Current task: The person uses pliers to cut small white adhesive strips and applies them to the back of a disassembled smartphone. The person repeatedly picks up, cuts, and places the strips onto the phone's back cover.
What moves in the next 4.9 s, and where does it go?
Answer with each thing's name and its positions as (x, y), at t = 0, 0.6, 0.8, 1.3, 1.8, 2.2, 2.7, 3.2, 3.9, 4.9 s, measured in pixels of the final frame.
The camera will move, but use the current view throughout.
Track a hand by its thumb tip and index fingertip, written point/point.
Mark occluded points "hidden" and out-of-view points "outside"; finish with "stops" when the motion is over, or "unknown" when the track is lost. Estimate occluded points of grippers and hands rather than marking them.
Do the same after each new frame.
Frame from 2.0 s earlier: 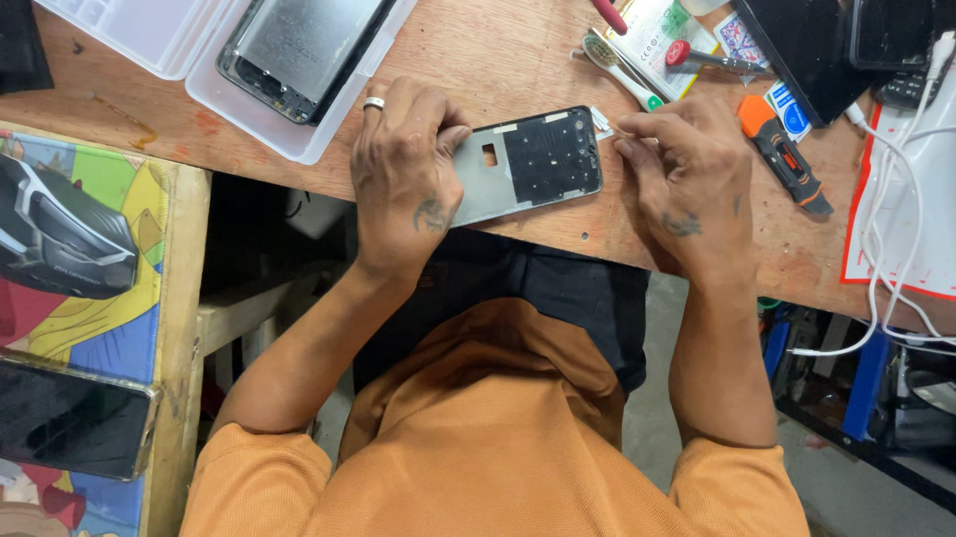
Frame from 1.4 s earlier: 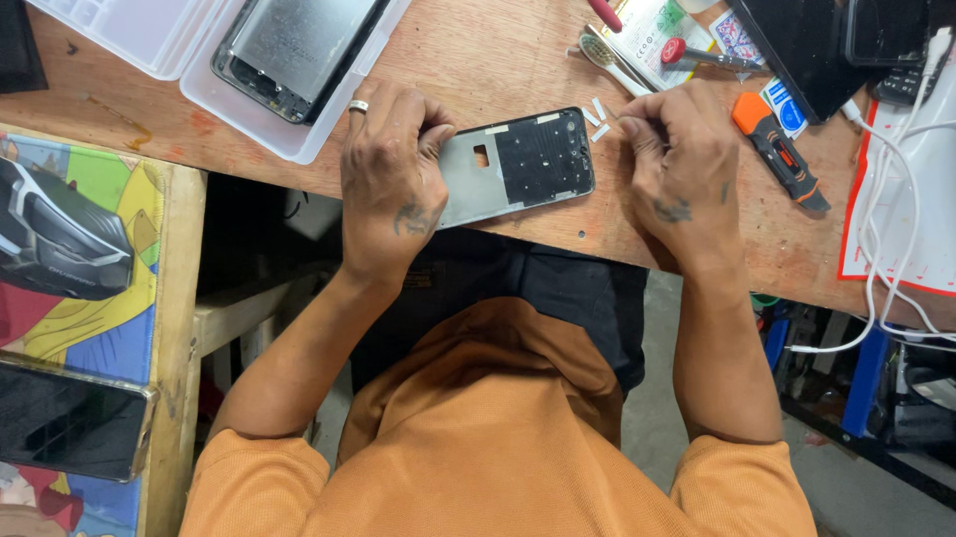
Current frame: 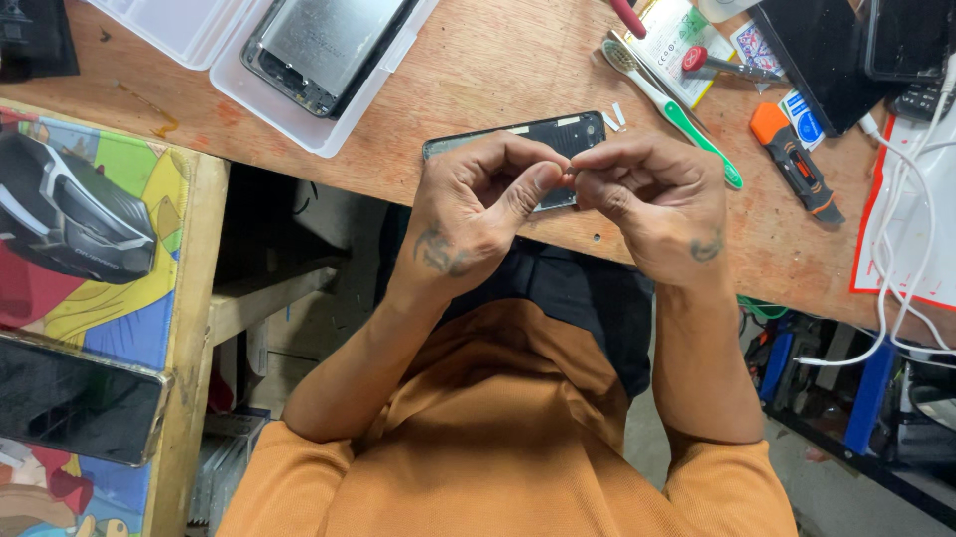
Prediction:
small white adhesive strip: (569, 170) (568, 173) (573, 177) (575, 182) (572, 180) (573, 174) (571, 172) (574, 179) (580, 184) (575, 196)
left hand: (556, 170)/(565, 167) (561, 181)/(563, 167) (560, 181)/(562, 171) (561, 183)/(570, 173) (557, 184)/(567, 171) (560, 180)/(567, 171) (560, 176)/(567, 167) (562, 185)/(569, 166) (562, 194)/(572, 184) (565, 201)/(566, 201)
right hand: (582, 182)/(584, 161) (580, 186)/(585, 164) (578, 191)/(585, 166) (579, 193)/(591, 169) (578, 193)/(586, 171) (581, 188)/(590, 168) (575, 190)/(586, 170) (571, 200)/(585, 177) (595, 194)/(598, 172) (577, 206)/(587, 193)

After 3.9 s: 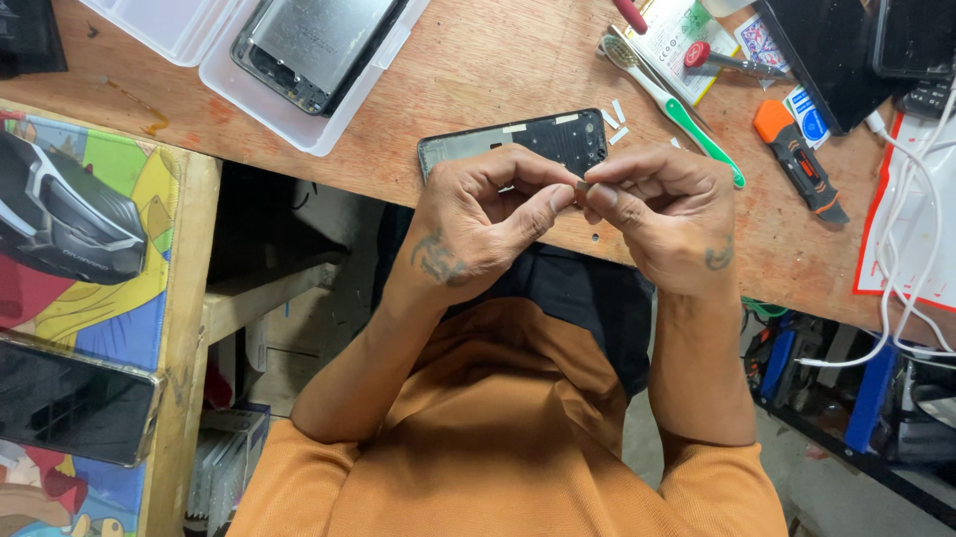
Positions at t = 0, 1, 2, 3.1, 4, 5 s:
small white adhesive strip: (581, 185) (576, 197) (526, 164) (454, 143) (458, 141) (464, 137)
left hand: (563, 196)/(573, 185) (566, 203)/(567, 203) (480, 229)/(422, 121) (486, 233)/(418, 117) (486, 231)/(446, 138) (483, 228)/(446, 138)
right hand: (597, 195)/(600, 173) (578, 207)/(588, 194) (544, 167)/(538, 157) (462, 140)/(478, 113) (463, 135)/(484, 107) (473, 139)/(494, 114)

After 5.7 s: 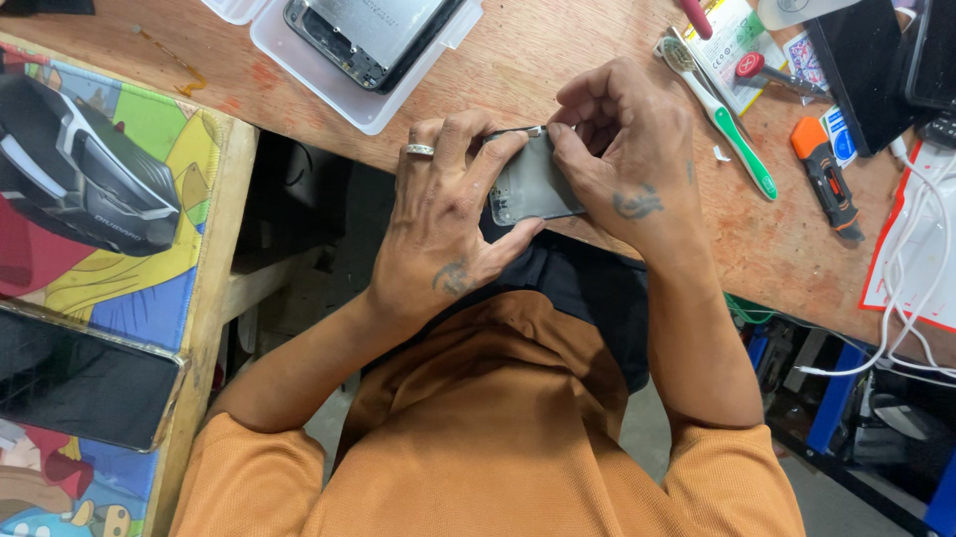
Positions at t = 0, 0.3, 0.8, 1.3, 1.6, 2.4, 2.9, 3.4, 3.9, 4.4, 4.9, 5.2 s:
black and silver phone frame: (574, 169) (575, 169) (575, 171) (574, 169) (574, 170) (597, 167) (619, 179) (564, 172) (556, 160) (553, 193) (582, 211) (592, 204)
left hand: (539, 228)/(521, 135) (537, 228)/(520, 135) (541, 231)/(521, 134) (538, 228)/(519, 138) (535, 227)/(524, 136) (561, 225)/(535, 96) (608, 176)/(635, 149) (608, 246)/(635, 128) (602, 196)/(590, 76) (596, 148)/(587, 85) (579, 142)/(534, 120) (563, 147)/(538, 124)
right hand: (551, 123)/(568, 101) (550, 139)/(551, 114) (542, 137)/(533, 126) (562, 125)/(567, 117) (590, 111)/(592, 105) (665, 242)/(667, 210) (666, 296)/(668, 273) (717, 270)/(720, 248) (661, 158)/(686, 133) (688, 153)/(692, 139) (680, 153)/(700, 141) (680, 144)/(708, 123)

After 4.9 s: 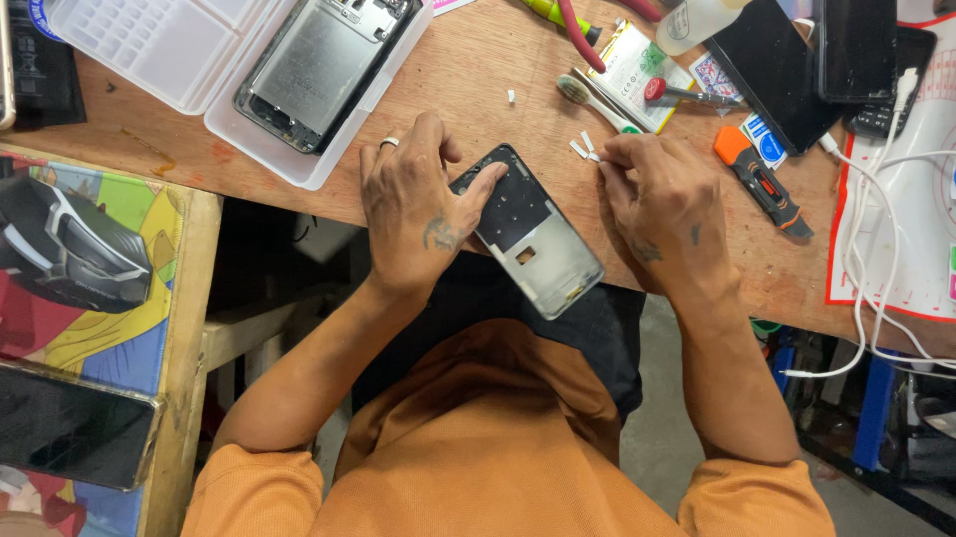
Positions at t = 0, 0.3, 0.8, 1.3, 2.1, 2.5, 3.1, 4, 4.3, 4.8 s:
black and silver phone frame: (526, 233) (534, 224) (541, 217) stops
small white adhesive strip: (593, 157) (597, 162) (568, 183) (524, 126) (525, 169) (539, 166) (534, 165) (539, 160) stops
left hand: (502, 171)/(453, 159) (486, 178)/(460, 162) (526, 181)/(530, 176) (513, 110)/(507, 130) (507, 170)/(502, 167) (484, 122)/(483, 135) (500, 159)/(496, 157) (517, 167)/(494, 163) (513, 143)/(513, 144) (538, 162)/(542, 154)
right hand: (603, 165)/(615, 151) (606, 156)/(621, 134) (583, 179)/(590, 141) (557, 134)/(565, 113) (548, 165)/(550, 158) (543, 169)/(550, 162) (545, 165)/(550, 158) (552, 161)/(555, 151) (549, 170)/(553, 156) (558, 163)/(559, 151)

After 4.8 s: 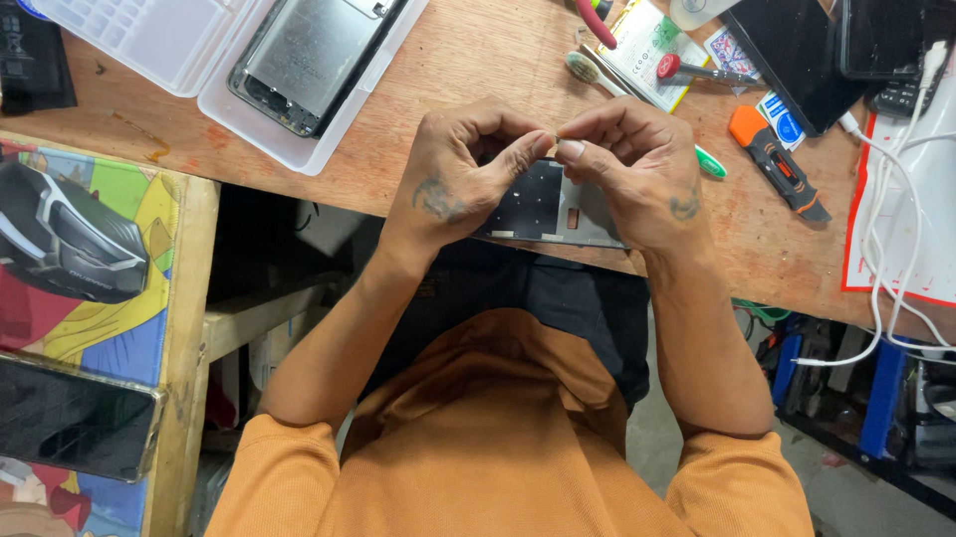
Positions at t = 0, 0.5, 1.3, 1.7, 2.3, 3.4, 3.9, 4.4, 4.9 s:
small white adhesive strip: (554, 142) (550, 136) (555, 139) (557, 137) (535, 140) (503, 129) (502, 134) (503, 130) (525, 141)
left hand: (546, 143)/(550, 135) (548, 137)/(548, 130) (556, 147)/(535, 122) (560, 151)/(553, 126) (528, 131)/(530, 130) (487, 124)/(504, 129) (486, 130)/(500, 134) (485, 132)/(498, 125) (479, 139)/(486, 129)
right hand: (566, 145)/(567, 132) (558, 143)/(566, 132) (565, 148)/(563, 126) (565, 144)/(568, 123) (543, 155)/(549, 129) (512, 143)/(516, 120) (508, 144)/(516, 124) (523, 146)/(527, 127) (540, 138)/(548, 151)

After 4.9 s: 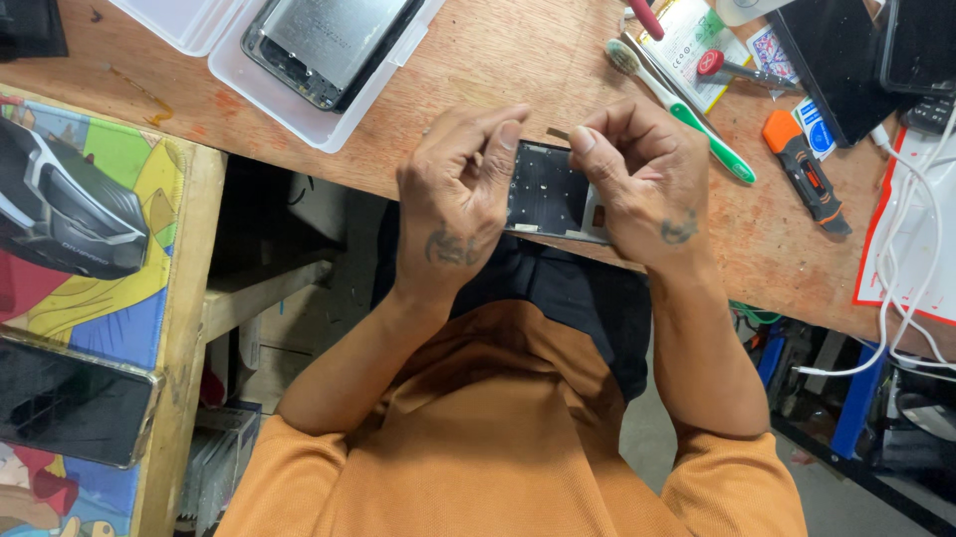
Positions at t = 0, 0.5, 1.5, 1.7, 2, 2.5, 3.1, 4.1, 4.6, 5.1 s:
small white adhesive strip: (559, 133) (535, 143) (540, 144) (538, 144) (538, 148) (539, 149) (535, 149) hidden hidden hidden
left hand: (515, 129)/(521, 118) (506, 161)/(513, 132) (514, 169)/(531, 143) (516, 171)/(530, 145) (507, 171)/(526, 149) (511, 178)/(532, 149) (514, 162)/(525, 143) (538, 135)/(546, 114) (603, 136)/(597, 133) (601, 142)/(609, 131)
right hand: (576, 132)/(581, 145) (550, 148)/(565, 157) (549, 137)/(569, 147) (548, 137)/(567, 150) (550, 137)/(570, 149) (589, 135)/(601, 151) (662, 112)/(659, 106) (631, 123)/(639, 123) (612, 150)/(626, 123) (623, 145)/(630, 124)

